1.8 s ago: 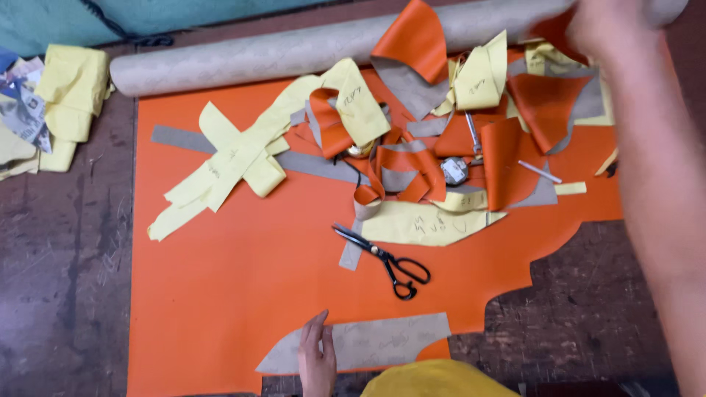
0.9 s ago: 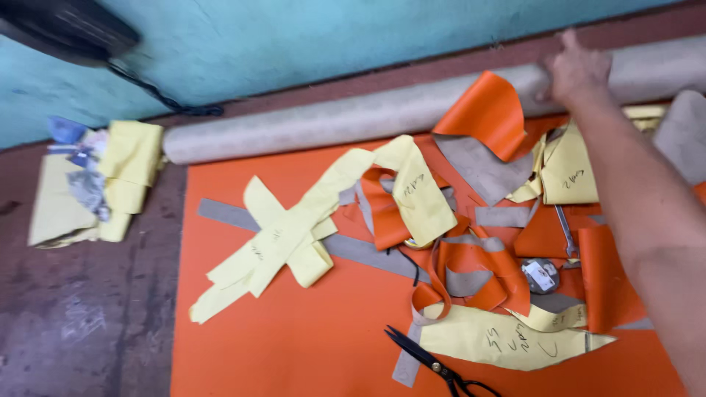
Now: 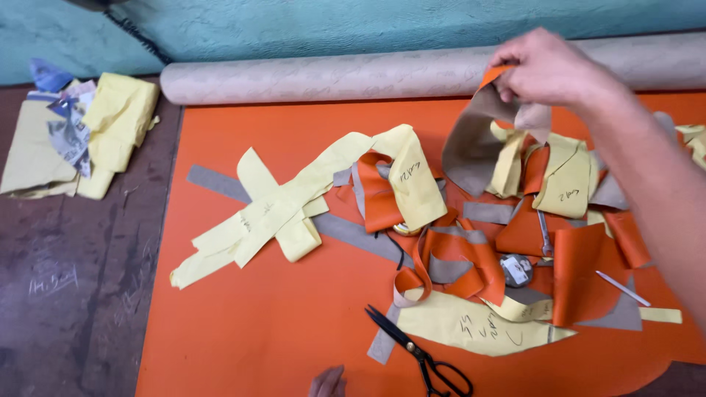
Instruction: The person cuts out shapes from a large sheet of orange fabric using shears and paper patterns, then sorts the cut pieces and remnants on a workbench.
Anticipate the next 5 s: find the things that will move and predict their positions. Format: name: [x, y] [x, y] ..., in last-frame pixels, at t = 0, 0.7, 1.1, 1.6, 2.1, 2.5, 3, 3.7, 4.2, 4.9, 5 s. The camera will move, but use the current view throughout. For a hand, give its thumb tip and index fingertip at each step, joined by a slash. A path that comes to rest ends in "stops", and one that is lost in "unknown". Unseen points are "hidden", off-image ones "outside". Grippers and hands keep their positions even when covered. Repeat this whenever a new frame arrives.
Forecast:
wide orange fabric piece with long narrow tail: [488, 127] [420, 328] outside outside outside outside outside outside outside outside outside
left hand: [348, 372]/[346, 352] outside outside outside/[215, 394] outside/[206, 392] outside/[208, 396] outside outside/[288, 393] outside/[263, 395] outside outside
right hand: [503, 84]/[487, 82] [569, 248]/[551, 242] outside outside outside outside outside outside unknown

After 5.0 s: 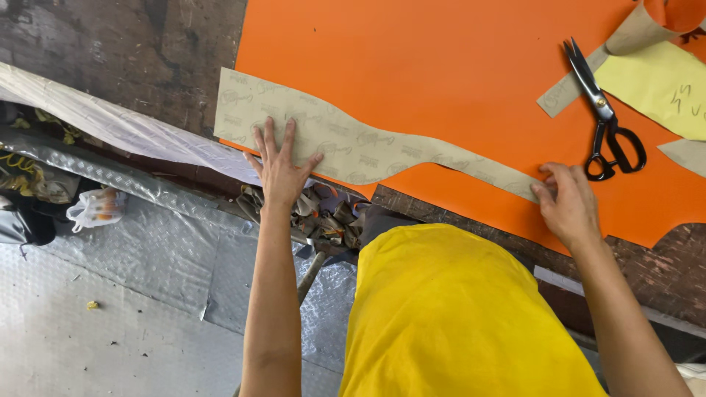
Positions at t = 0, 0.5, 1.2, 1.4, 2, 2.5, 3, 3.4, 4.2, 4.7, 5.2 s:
wide orange fabric piece with long narrow tail: [370, 152] [365, 153] [379, 173] [394, 121] [396, 144] [393, 147] [387, 141] [388, 143] [387, 137] outside outside
left hand: [323, 159]/[292, 123] [319, 159]/[289, 123] [280, 127]/[286, 108] [267, 96]/[269, 91] [263, 144]/[265, 138] [333, 151]/[309, 120] [327, 147]/[302, 113] [312, 133]/[289, 103] [350, 137]/[326, 110] outside [493, 68]/[495, 19]
right hand: [537, 188]/[544, 171] [522, 195]/[536, 189] [553, 205]/[553, 197] [594, 197]/[593, 190] [558, 234]/[554, 224] [548, 234]/[564, 230] [544, 231]/[557, 225] [547, 230]/[555, 225] [544, 225]/[548, 226] [491, 218]/[495, 211] [499, 208]/[503, 202]

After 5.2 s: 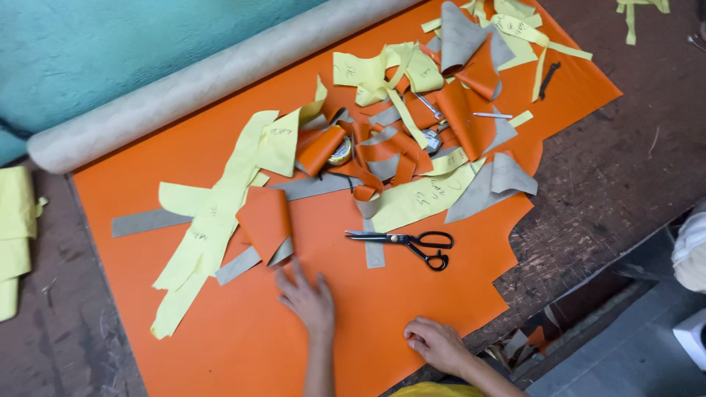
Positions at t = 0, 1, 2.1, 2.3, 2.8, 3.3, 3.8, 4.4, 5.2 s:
narrow orange fabric strip: [367, 201] [356, 225] [413, 281] [438, 303] [365, 323] [355, 342] [329, 340] [360, 326] [443, 310]
left hand: [317, 273]/[290, 257] [336, 284]/[319, 270] [375, 318]/[393, 282] [426, 386]/[432, 365] [255, 370]/[257, 356] [295, 378]/[277, 362] [245, 375]/[230, 357] [257, 368]/[227, 365] [433, 298]/[429, 286]
right hand: [410, 341]/[410, 334] [364, 233]/[368, 232] [452, 264]/[429, 228] [466, 265]/[477, 192] [444, 341]/[432, 316] [449, 308]/[451, 297] [473, 292]/[478, 289] [477, 292]/[481, 275] [465, 148]/[461, 131]

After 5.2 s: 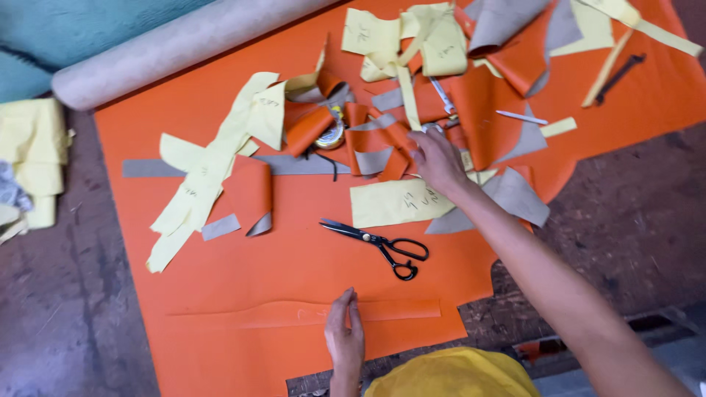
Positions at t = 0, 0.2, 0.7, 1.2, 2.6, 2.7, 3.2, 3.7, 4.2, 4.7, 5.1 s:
narrow orange fabric strip: [375, 149] [378, 146] [340, 161] [368, 255] [263, 346] [264, 349] [246, 299] [276, 342] [261, 332] stops
left hand: [354, 305]/[352, 293] [374, 315]/[371, 302] [381, 263]/[313, 229] [255, 352]/[261, 348] [218, 369]/[226, 329] [264, 367]/[273, 326] [134, 287]/[153, 268] [145, 361]/[138, 355] [129, 338]/[123, 334] [118, 334]/[105, 334] [168, 331]/[141, 324]
right hand: [416, 154]/[413, 135] [403, 137]/[394, 124] [335, 170]/[333, 160] [432, 211]/[410, 180] [337, 353]/[342, 343] [315, 350]/[317, 337] [266, 350]/[268, 316] [379, 328]/[389, 338] [393, 316]/[400, 312] [391, 315]/[399, 312] [388, 319]/[394, 292]

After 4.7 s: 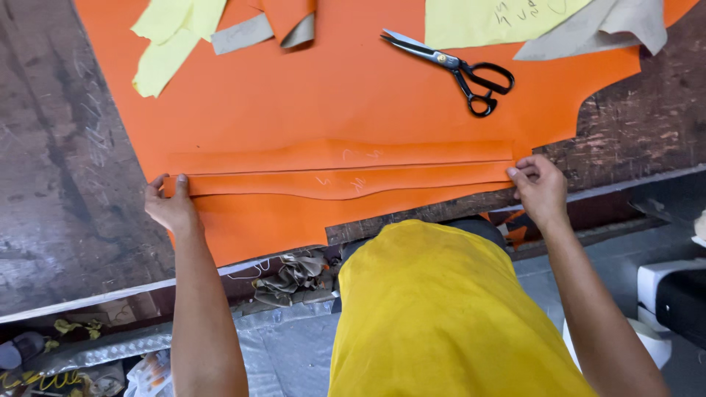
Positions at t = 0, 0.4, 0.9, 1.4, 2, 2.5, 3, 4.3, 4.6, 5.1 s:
narrow orange fabric strip: [344, 153] [344, 153] [344, 153] [344, 153] [362, 154] [365, 153] [355, 156] [381, 174] stops
narrow orange fabric strip: [344, 183] [355, 179] [349, 185] [345, 184] [365, 183] [365, 182] [352, 186] [358, 204] stops
left hand: [183, 179]/[167, 178] [241, 178]/[209, 169] [239, 181]/[208, 169] [233, 182]/[203, 170] [349, 185]/[341, 158] [339, 182]/[332, 161] [278, 180]/[261, 160] [403, 275]/[426, 237] [519, 229]/[502, 201] [538, 198]/[521, 171]
right hand: [511, 169]/[518, 167] [513, 172]/[527, 142] [511, 177]/[520, 151] [515, 173]/[522, 151] [466, 179]/[466, 155] [482, 170]/[487, 153] [506, 175]/[513, 156] [516, 180]/[518, 175] [542, 98]/[552, 77] outside

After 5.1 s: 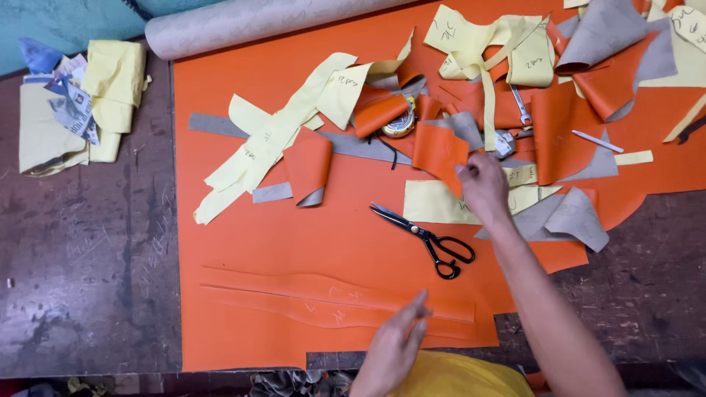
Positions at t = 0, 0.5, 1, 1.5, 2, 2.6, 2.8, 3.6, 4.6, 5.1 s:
wide orange fabric piece with long narrow tail: [308, 165] [308, 165] [308, 165] [308, 165] [308, 165] [268, 165] [265, 173] stops
tapered orange fabric piece with chalk marks: [441, 152] [510, 319] [618, 338] [409, 268] [317, 245] [317, 245] [320, 243] [318, 248] [374, 269] [323, 277]
left hand: [424, 324]/[422, 298] [416, 226]/[414, 201] [459, 340]/[468, 323] [303, 264]/[304, 247] [240, 227]/[232, 212] [287, 198]/[259, 178] [328, 239]/[299, 217] [330, 281]/[319, 264] [283, 231]/[267, 202] [227, 238]/[209, 210]
right hand: [458, 168]/[469, 176] [529, 344]/[509, 329] outside [507, 283]/[501, 254] [426, 289]/[424, 273] [441, 308]/[439, 299] [435, 303]/[434, 294] [385, 247]/[387, 243] [477, 322]/[474, 317] [437, 316]/[438, 293]

